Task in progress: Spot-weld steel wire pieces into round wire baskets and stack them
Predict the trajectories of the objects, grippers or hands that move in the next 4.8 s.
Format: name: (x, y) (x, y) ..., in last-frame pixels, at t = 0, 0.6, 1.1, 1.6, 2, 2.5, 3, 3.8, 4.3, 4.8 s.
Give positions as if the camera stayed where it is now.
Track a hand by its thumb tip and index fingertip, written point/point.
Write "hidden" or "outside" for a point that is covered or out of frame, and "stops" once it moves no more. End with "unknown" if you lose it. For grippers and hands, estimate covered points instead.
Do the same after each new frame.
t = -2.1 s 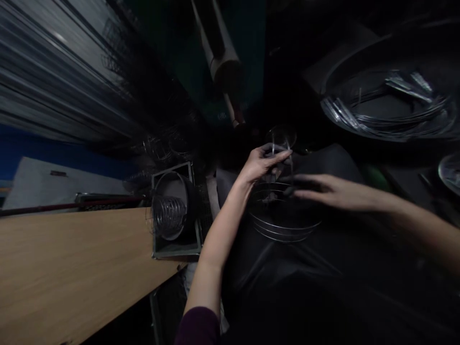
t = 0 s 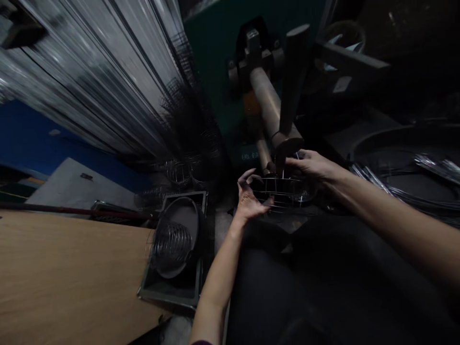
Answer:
round steel wire basket: (285, 190) (289, 196) (287, 198) (299, 215) (295, 214) (286, 203) (281, 192) (279, 187) (280, 186) (288, 187)
left hand: (275, 197)/(253, 172) (276, 203)/(254, 180) (273, 208)/(261, 190) (280, 226)/(274, 208) (273, 218)/(266, 202) (267, 196)/(261, 183) (261, 183)/(258, 174) (258, 172)/(254, 166) (257, 172)/(254, 163) (263, 181)/(250, 161)
right hand: (272, 157)/(287, 160) (282, 160)/(289, 160) (279, 159)/(289, 162) (297, 174)/(298, 173) (298, 171)/(293, 173) (309, 186)/(299, 186) (299, 172)/(290, 173) (294, 158)/(286, 157) (295, 155)/(286, 153) (304, 167)/(295, 169)

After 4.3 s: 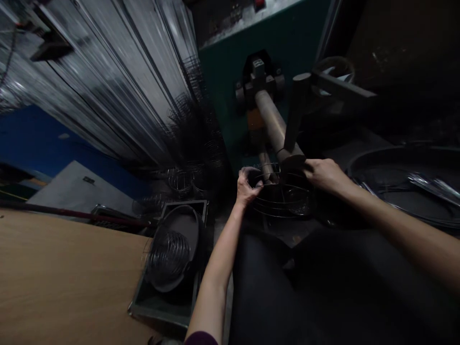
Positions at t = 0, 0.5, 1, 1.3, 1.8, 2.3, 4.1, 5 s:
round steel wire basket: (282, 196) (291, 198) (306, 236) (297, 229) (324, 270) (334, 293) (331, 272) (301, 218)
left hand: (261, 183)/(258, 173) (267, 191)/(254, 172) (281, 243)/(272, 224) (283, 247)/(288, 228) (301, 309)/(310, 302) (302, 322)/(314, 318) (298, 287)/(297, 255) (280, 228)/(280, 197)
right hand: (297, 167)/(289, 166) (306, 180)/(297, 181) (319, 182)/(309, 194) (290, 182)/(282, 186) (315, 216)/(299, 217) (340, 238)/(338, 231) (304, 232)/(306, 236) (292, 188)/(299, 187)

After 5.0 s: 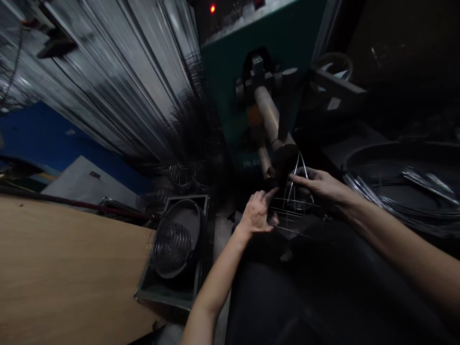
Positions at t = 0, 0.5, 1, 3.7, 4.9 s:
round steel wire basket: (295, 206) (284, 195) (279, 191) (282, 187) (332, 313)
left hand: (276, 217)/(276, 188) (269, 204)/(258, 184) (267, 196)/(256, 175) (258, 194)/(250, 168) (289, 222)/(287, 227)
right hand: (286, 178)/(294, 178) (281, 167)/(287, 166) (275, 159)/(286, 161) (280, 138)/(288, 140) (346, 236)/(345, 233)

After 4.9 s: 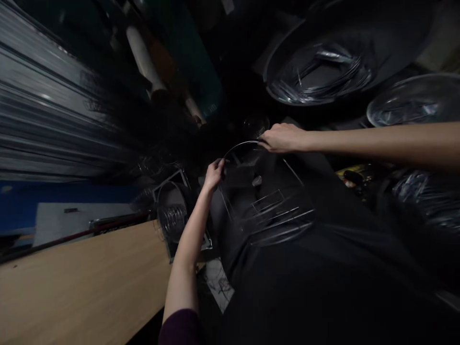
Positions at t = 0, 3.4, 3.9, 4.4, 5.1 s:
round steel wire basket: (266, 199) (258, 195) (258, 201) (245, 193) (241, 185)
left hand: (224, 158)/(228, 163) (212, 159)/(214, 153) (209, 160)/(212, 151) (188, 142)/(194, 140) (187, 138)/(192, 137)
right hand: (258, 145)/(263, 143) (239, 140)/(234, 137) (240, 141)/(228, 136) (217, 126)/(210, 125) (212, 123)/(210, 123)

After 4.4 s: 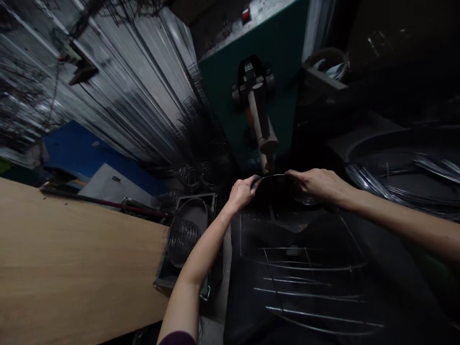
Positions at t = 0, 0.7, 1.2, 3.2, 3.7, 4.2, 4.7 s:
round steel wire basket: (303, 268) (298, 254) (294, 251) (270, 202) (273, 213) (281, 216) (295, 221)
left hand: (260, 181)/(263, 180) (260, 176)/(261, 176) (256, 175)/(258, 177) (238, 206)/(242, 216) (252, 208)/(262, 219) (252, 208)/(269, 218) (287, 245)/(262, 210)
right hand: (296, 180)/(285, 175) (291, 175)/(285, 172) (282, 172)/(282, 173) outside unknown

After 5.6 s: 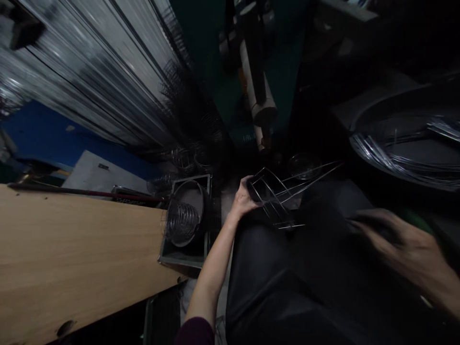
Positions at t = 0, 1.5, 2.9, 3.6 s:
round steel wire basket: (280, 195) (252, 174) (249, 173) (267, 199)
short steel wire pieces: (350, 221) (275, 156) (280, 156) (328, 225)
left hand: (265, 204)/(253, 177) (241, 188)/(223, 167) (236, 183)/(220, 166) (251, 208)/(236, 188)
right hand: (351, 226)/(347, 219) (275, 158)/(276, 158) (283, 157)/(285, 156) (331, 236)/(322, 227)

